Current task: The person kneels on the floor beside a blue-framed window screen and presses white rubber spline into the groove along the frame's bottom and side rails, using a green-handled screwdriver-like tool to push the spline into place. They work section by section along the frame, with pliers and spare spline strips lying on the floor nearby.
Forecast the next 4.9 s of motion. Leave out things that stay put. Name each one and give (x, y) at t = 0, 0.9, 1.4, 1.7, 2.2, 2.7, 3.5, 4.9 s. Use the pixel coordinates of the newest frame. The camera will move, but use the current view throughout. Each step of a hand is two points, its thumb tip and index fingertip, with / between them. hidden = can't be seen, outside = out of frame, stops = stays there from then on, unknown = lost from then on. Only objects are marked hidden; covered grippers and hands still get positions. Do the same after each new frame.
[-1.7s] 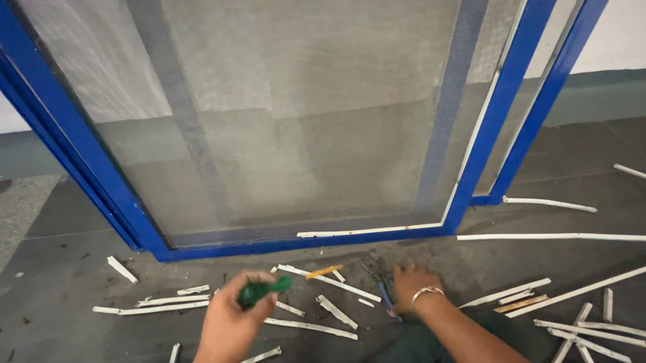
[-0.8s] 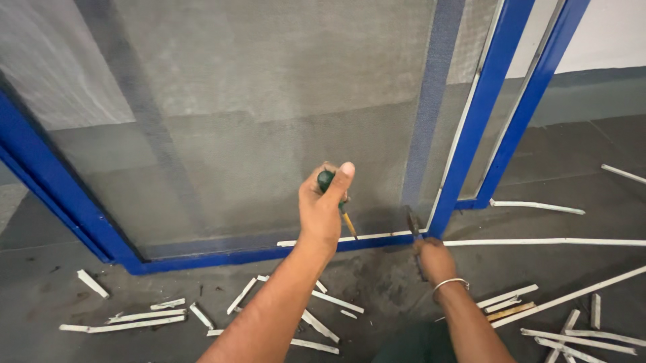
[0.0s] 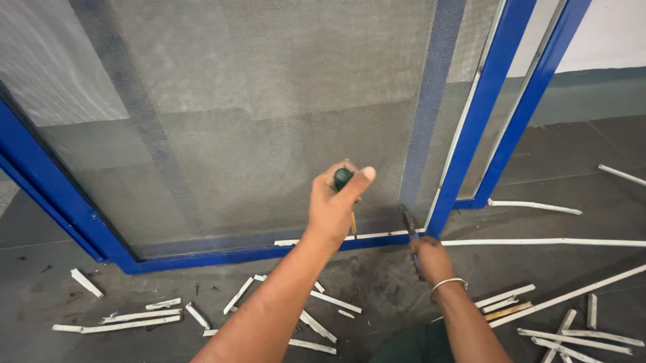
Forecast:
green-handled screwdriver with yellow shaft: (349, 205) (390, 180) (394, 177) (391, 175) (391, 173) (390, 173) (364, 189) (380, 233)
blue-handled pliers: (413, 235) (568, 32) (452, 134) outside (410, 152) (442, 187) (432, 294) (432, 294)
blue-framed mesh window screen: (271, 111) (271, 111) (271, 111) (271, 111) (271, 111) (271, 111) (270, 111) (252, 123)
left hand: (370, 173)/(355, 194) (414, 172)/(397, 188) (416, 169)/(401, 183) (414, 164)/(401, 178) (415, 162)/(409, 167) (413, 164)/(403, 174) (344, 231)/(339, 215) (282, 250)/(289, 240)
right hand: (415, 244)/(411, 245) (494, 115)/(497, 99) (462, 164)/(455, 124) (506, 105)/(524, 90) (467, 167)/(462, 142) (461, 214)/(464, 195) (344, 130)/(339, 156) (387, 239)/(390, 224)

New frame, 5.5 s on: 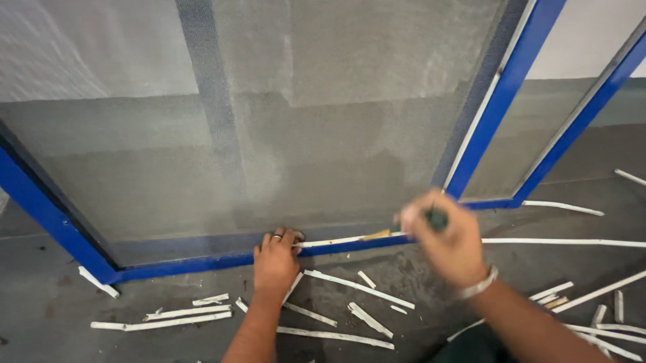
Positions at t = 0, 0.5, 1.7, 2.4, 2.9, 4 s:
green-handled screwdriver with yellow shaft: (400, 230) (473, 214) (413, 220) (391, 190) (386, 185) (399, 180)
blue-handled pliers: (527, 297) (527, 297) (527, 297) (527, 297) (501, 288) (502, 156)
blue-framed mesh window screen: (271, 113) (270, 115) (280, 118) (296, 111) stops
left hand: (297, 249)/(299, 239) (298, 250)/(300, 239) (296, 252)/(297, 240) (414, 178)/(421, 172) (409, 174)/(416, 172) (417, 182)/(420, 178)
right hand: (403, 215)/(407, 220) (563, 196)/(559, 209) (432, 187)/(435, 198) (433, 181)/(438, 156) (501, 305)/(499, 288) (504, 152)/(490, 124)

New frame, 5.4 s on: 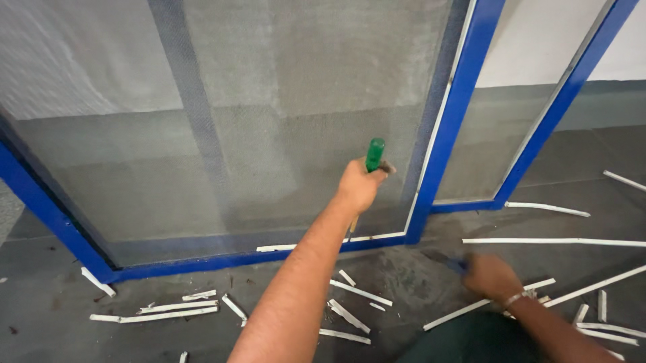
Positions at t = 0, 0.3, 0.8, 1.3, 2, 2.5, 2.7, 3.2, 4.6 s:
green-handled screwdriver with yellow shaft: (366, 182) (366, 183) (362, 200) (372, 273) (412, 276) (391, 238) (404, 281) (396, 260) (435, 277)
blue-handled pliers: (454, 264) (451, 280) stops
left hand: (386, 173)/(391, 171) (386, 175)/(388, 176) (330, 257)/(337, 211) (328, 259)/(338, 212) (326, 256)/(333, 208) (330, 254)/(335, 209) (331, 255)/(336, 209) (331, 254)/(334, 209) (327, 235)/(314, 230)
right hand: (465, 273)/(467, 266) (430, 179)/(430, 170) (343, 149)/(340, 169) (384, 308)/(377, 299) (438, 312)/(425, 274) (417, 252)/(407, 250) (424, 306)/(411, 285) (411, 274)/(404, 259) (469, 311)/(460, 283)

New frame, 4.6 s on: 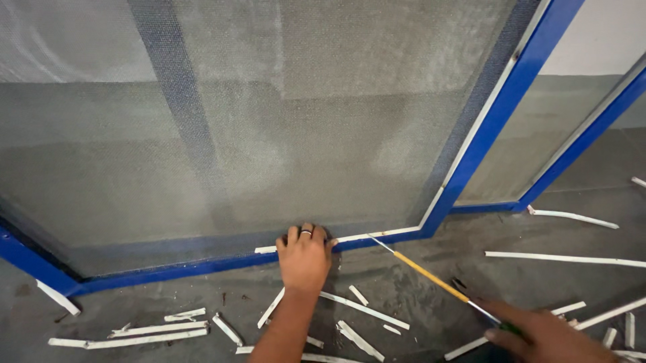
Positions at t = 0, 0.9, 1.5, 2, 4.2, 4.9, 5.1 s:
green-handled screwdriver with yellow shaft: (454, 292) (419, 243) (398, 241) (419, 306) (402, 279) (398, 272) (411, 273)
blue-framed mesh window screen: (257, 111) (258, 111) (261, 119) (259, 112) (258, 96) (253, 90) (245, 87)
left hand: (334, 241)/(319, 234) (337, 241)/(324, 232) (338, 247)/(331, 236) (333, 241)/(330, 237) outside (277, 27)/outside (259, 70)/outside
right hand: (496, 337)/(482, 301) (455, 255)/(434, 247) (419, 249)/(410, 247) (448, 354)/(437, 325) (440, 327)/(416, 287) (431, 313)/(422, 286) (443, 304)/(443, 284)

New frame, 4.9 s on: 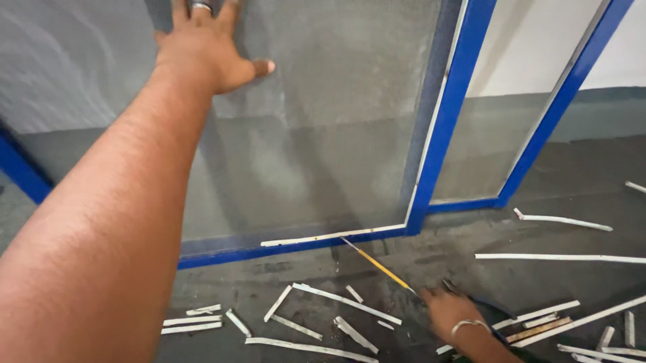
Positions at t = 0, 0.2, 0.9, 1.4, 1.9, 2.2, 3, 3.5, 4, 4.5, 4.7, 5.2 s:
green-handled screwdriver with yellow shaft: (398, 279) (408, 277) (411, 263) (406, 247) (416, 294) (392, 241) (418, 288) (428, 258) (415, 276) (434, 262) (401, 268) (395, 262)
blue-framed mesh window screen: (254, 117) (249, 114) (257, 125) (261, 133) (264, 131) stops
left hand: (269, 71)/outside (256, 101)/(236, 21) (263, 257)/(246, 242) (264, 260)/(254, 252) (266, 262)/(254, 252) (268, 271)/(257, 263) (270, 273)/(255, 255) (268, 276)/(254, 258) (265, 279)/(254, 261) (265, 276)/(257, 265) (267, 274)/(259, 262) (272, 273)/(263, 263)
right hand: (431, 317)/(422, 292) (438, 305)/(439, 287) (438, 280)/(430, 264) (440, 262)/(430, 250) (444, 328)/(437, 307) (422, 244)/(411, 239) (448, 320)/(433, 293) (472, 273)/(448, 259) (468, 295)/(431, 272) (479, 294)/(463, 273) (435, 287)/(418, 269) (429, 277)/(412, 262)

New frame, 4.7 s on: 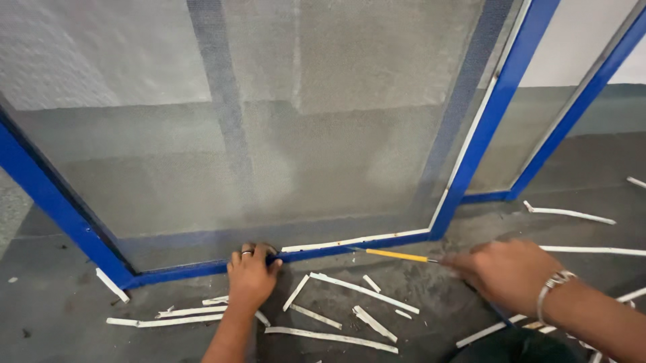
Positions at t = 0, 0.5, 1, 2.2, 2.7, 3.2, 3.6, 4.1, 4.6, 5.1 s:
green-handled screwdriver with yellow shaft: (426, 259) (419, 253) hidden (377, 204) (378, 196) (374, 194) (370, 186) (371, 186) (364, 233) (376, 302)
blue-handled pliers: (495, 309) (495, 309) (495, 309) (477, 207) (539, 152) (418, 192) (420, 181) (457, 292) stops
left hand: (278, 263)/(270, 251) (284, 262)/(274, 252) (411, 237)/(408, 200) (402, 201)/(385, 217) (402, 194)/(386, 208) (399, 187)/(396, 179) (394, 182)/(390, 188) (394, 182)/(380, 196) (314, 257)/(326, 205) (316, 254)/(326, 197)
right hand: (463, 278)/(442, 260) (456, 268)/(436, 253) (348, 202)/(356, 177) (465, 198)/(459, 171) (490, 158)/(489, 140) (450, 211)/(442, 183) (444, 208)/(437, 186) (432, 199)/(431, 188) (353, 204)/(353, 208) (375, 339)/(370, 325)

